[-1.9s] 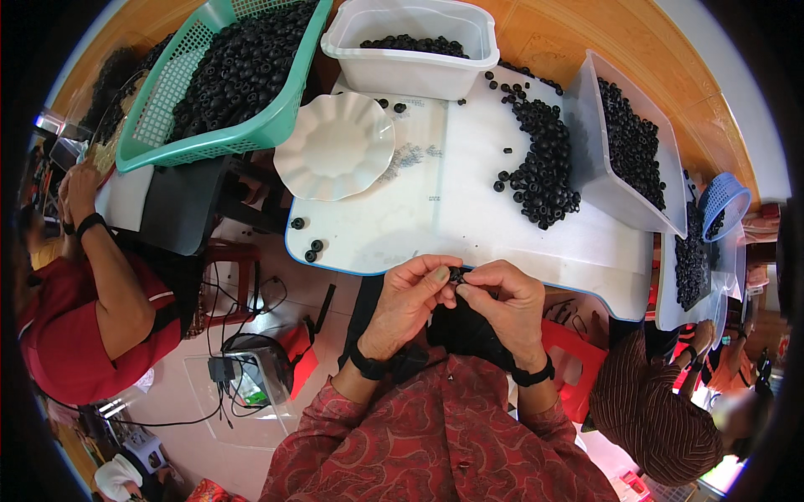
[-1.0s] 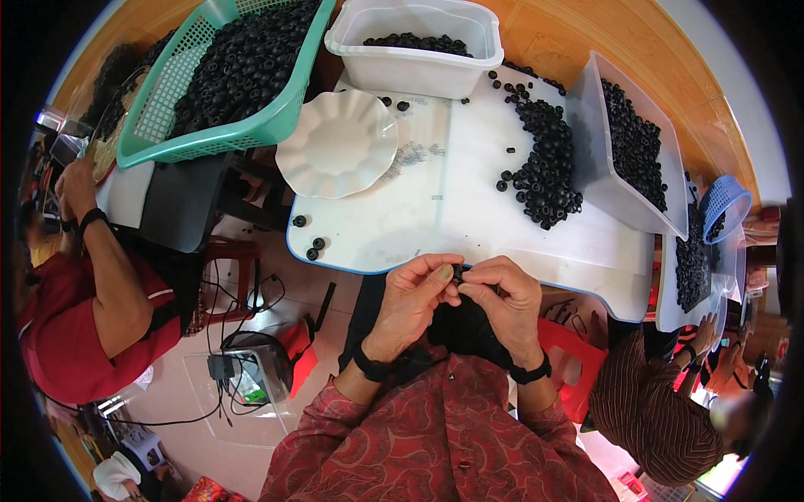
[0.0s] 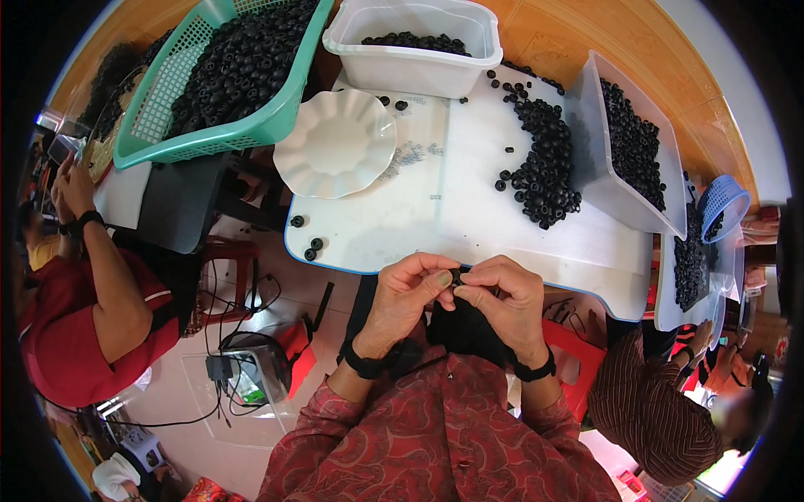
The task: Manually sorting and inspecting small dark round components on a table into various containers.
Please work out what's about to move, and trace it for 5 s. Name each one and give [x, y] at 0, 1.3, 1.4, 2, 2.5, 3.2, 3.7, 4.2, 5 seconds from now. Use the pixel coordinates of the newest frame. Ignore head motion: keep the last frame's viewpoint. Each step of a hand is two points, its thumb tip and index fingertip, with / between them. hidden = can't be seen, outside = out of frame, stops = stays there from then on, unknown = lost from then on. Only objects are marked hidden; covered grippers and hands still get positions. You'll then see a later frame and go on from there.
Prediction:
black round plastic cap: [455, 275] [448, 271] [448, 271] [446, 270] [450, 270] [458, 294] [458, 314] [454, 318] [448, 302]
small black cylindrical insert: [464, 269] [455, 267] [455, 266] hidden hidden hidden hidden hidden [473, 297]
left hand: [444, 276]/[453, 265] [439, 273]/[449, 264] [439, 273]/[448, 264] [435, 267]/[439, 246] [443, 274]/[451, 260] [454, 300]/[457, 278] [459, 320]/[462, 301] [458, 324]/[459, 305] [442, 310]/[443, 293]
right hand: [464, 290]/[469, 279] [458, 284]/[466, 283] [458, 285]/[465, 283] [450, 285]/[447, 239] [459, 275]/[458, 261] [478, 305]/[477, 296] [478, 323]/[476, 321] [471, 323]/[468, 323] [481, 303]/[476, 287]

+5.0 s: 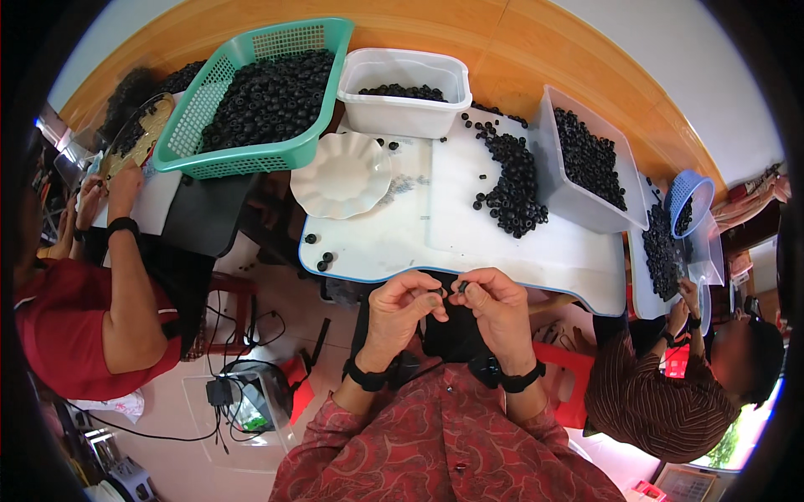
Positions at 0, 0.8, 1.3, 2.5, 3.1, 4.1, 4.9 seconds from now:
left hand: [438, 299]/[437, 285] [443, 299]/[442, 276] [444, 299]/[442, 281] [449, 312]/[451, 279] [454, 321]/[454, 283] [440, 300]/[441, 278] [444, 303]/[448, 280]
right hand: [469, 290]/[464, 278] [455, 285]/[454, 277] [454, 286]/[453, 279] [452, 298]/[453, 292] [454, 295]/[456, 295] [452, 293]/[445, 268] [453, 293]/[451, 274]

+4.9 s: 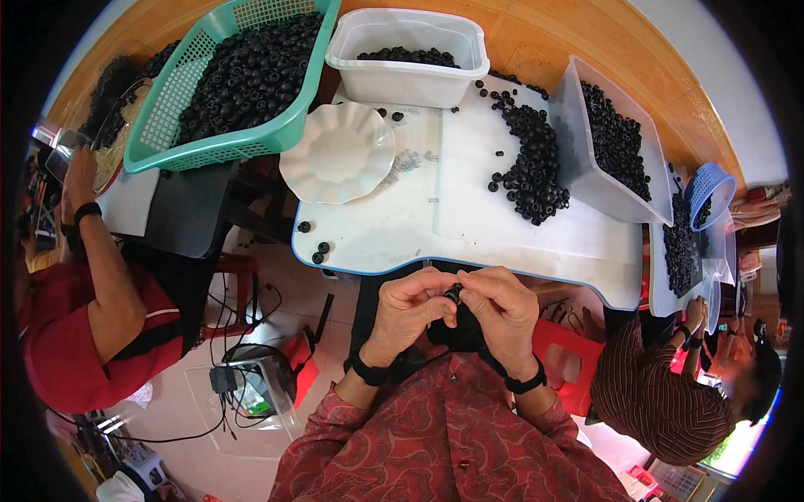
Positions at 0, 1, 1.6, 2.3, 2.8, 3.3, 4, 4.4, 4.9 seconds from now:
black round plastic cap: [451, 295] [456, 297] [450, 293] [457, 289] [462, 286] [456, 293] [467, 290] [461, 294] [456, 296]
left hand: [454, 305]/[459, 278] [454, 307]/[461, 281] [451, 302]/[454, 278] [455, 287]/[457, 269] [461, 308]/[465, 267] [458, 318]/[465, 272] [439, 279]/[453, 264] [442, 284]/[454, 268] [445, 290]/[454, 268]
right hand: [464, 294]/[463, 274] [470, 296]/[471, 285] [466, 296]/[465, 284] [452, 296]/[463, 274] [452, 290]/[468, 274] [448, 297]/[466, 281] [454, 298]/[472, 276] [448, 302]/[467, 279] [444, 302]/[461, 280]

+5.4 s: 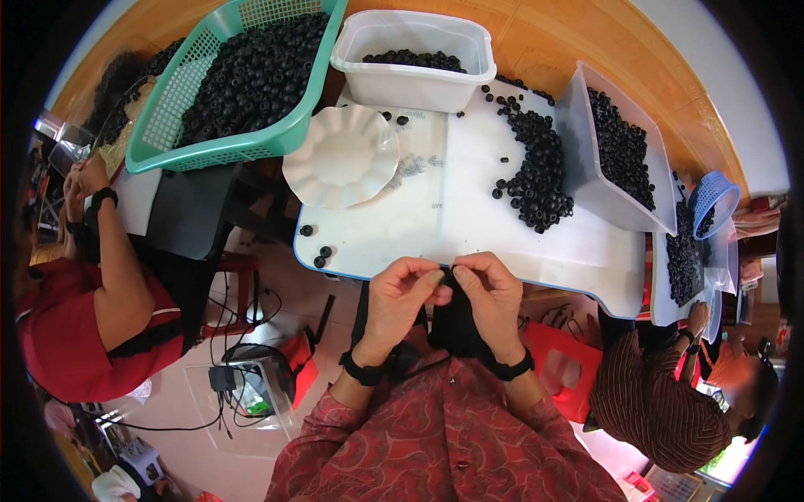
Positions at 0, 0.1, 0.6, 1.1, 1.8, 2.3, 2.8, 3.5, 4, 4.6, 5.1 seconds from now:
black round plastic cap: [445, 272] [439, 268] [411, 246] [401, 253] [408, 257] [419, 264] [426, 266] [428, 267] [430, 267] [433, 265] [446, 267]
small black cylindrical insert: [452, 270] [459, 257] [466, 237] hidden hidden [468, 237] [468, 237] [468, 237] [468, 237] [473, 239] [463, 259]
left hand: [435, 275]/[438, 265] [428, 265]/[429, 256] [410, 251]/[411, 234] [396, 258]/[401, 241] [398, 262]/[407, 242] [411, 267]/[420, 250] [418, 270]/[427, 254] [417, 269]/[429, 254] [420, 268]/[432, 256] [421, 266]/[435, 251] [434, 267]/[448, 253]
right hand: [460, 272]/[460, 264] [465, 259]/[467, 252] [472, 243]/[474, 235] [445, 221]/[446, 208] [437, 252]/[438, 247] [435, 268]/[437, 265] [437, 267]/[442, 264] [441, 264]/[440, 265] [483, 246]/[483, 240] [472, 243]/[473, 228] [469, 266]/[465, 250]

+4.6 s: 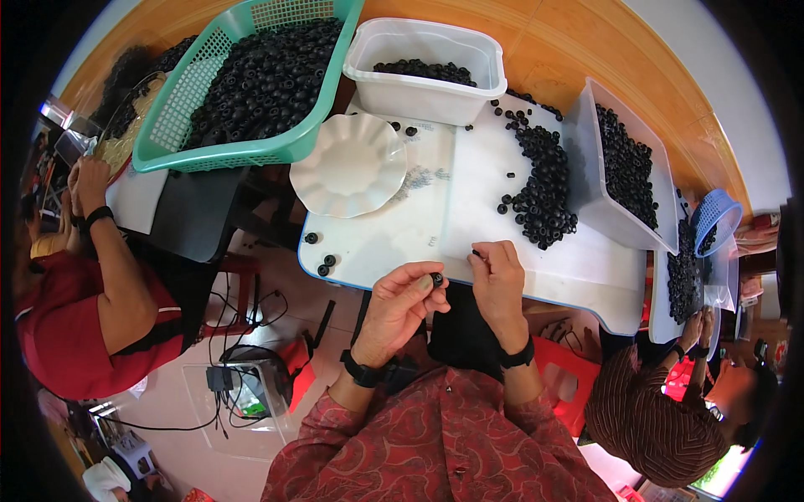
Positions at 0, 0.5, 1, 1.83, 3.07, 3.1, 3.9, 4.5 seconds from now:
black round plastic cap: [436, 279] [449, 281] [453, 284] [452, 283] [452, 296] [452, 296] [455, 310] [453, 308]
small black cylindrical insert: [476, 254] [467, 275] [465, 279] [459, 280] [453, 293] [453, 293] [453, 309] [451, 307]
left hand: [424, 279]/[438, 265] [436, 281]/[452, 267] [440, 283]/[455, 269] [440, 285]/[452, 270] [449, 305]/[453, 280] [449, 306]/[452, 281] [462, 322]/[468, 288] [458, 317]/[463, 288]
right hand: [475, 257]/[477, 243] [471, 281]/[468, 265] [469, 284]/[468, 272] [464, 285]/[466, 275] [463, 292]/[465, 287] [463, 293]/[465, 288] [463, 299]/[463, 300] [462, 298]/[463, 299]

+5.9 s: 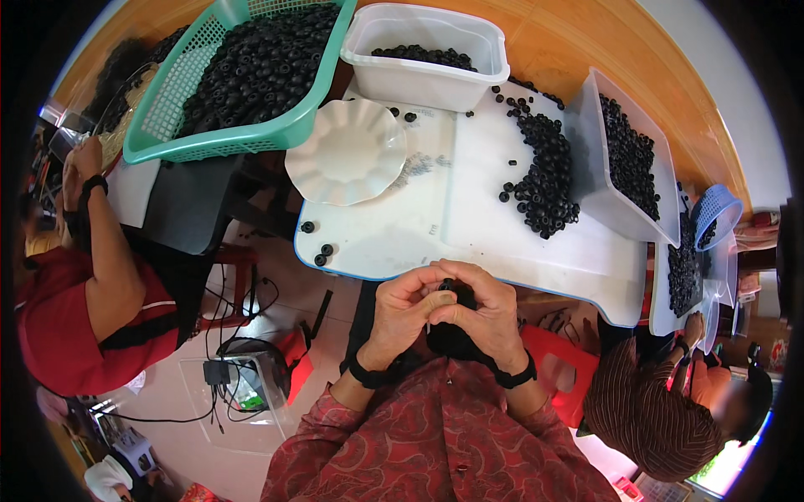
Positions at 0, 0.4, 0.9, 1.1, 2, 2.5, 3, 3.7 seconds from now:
left hand: [447, 295]/[449, 272] [445, 291]/[448, 269] [442, 290]/[448, 270] [444, 289]/[453, 272] [438, 272]/[441, 253] [452, 306]/[454, 251] [451, 307]/[454, 266] [448, 294]/[453, 272]
right hand: [430, 316]/[444, 266] [432, 309]/[446, 255] [447, 300]/[448, 260] [452, 298]/[452, 262] [443, 291]/[446, 261] [450, 292]/[453, 267] stops

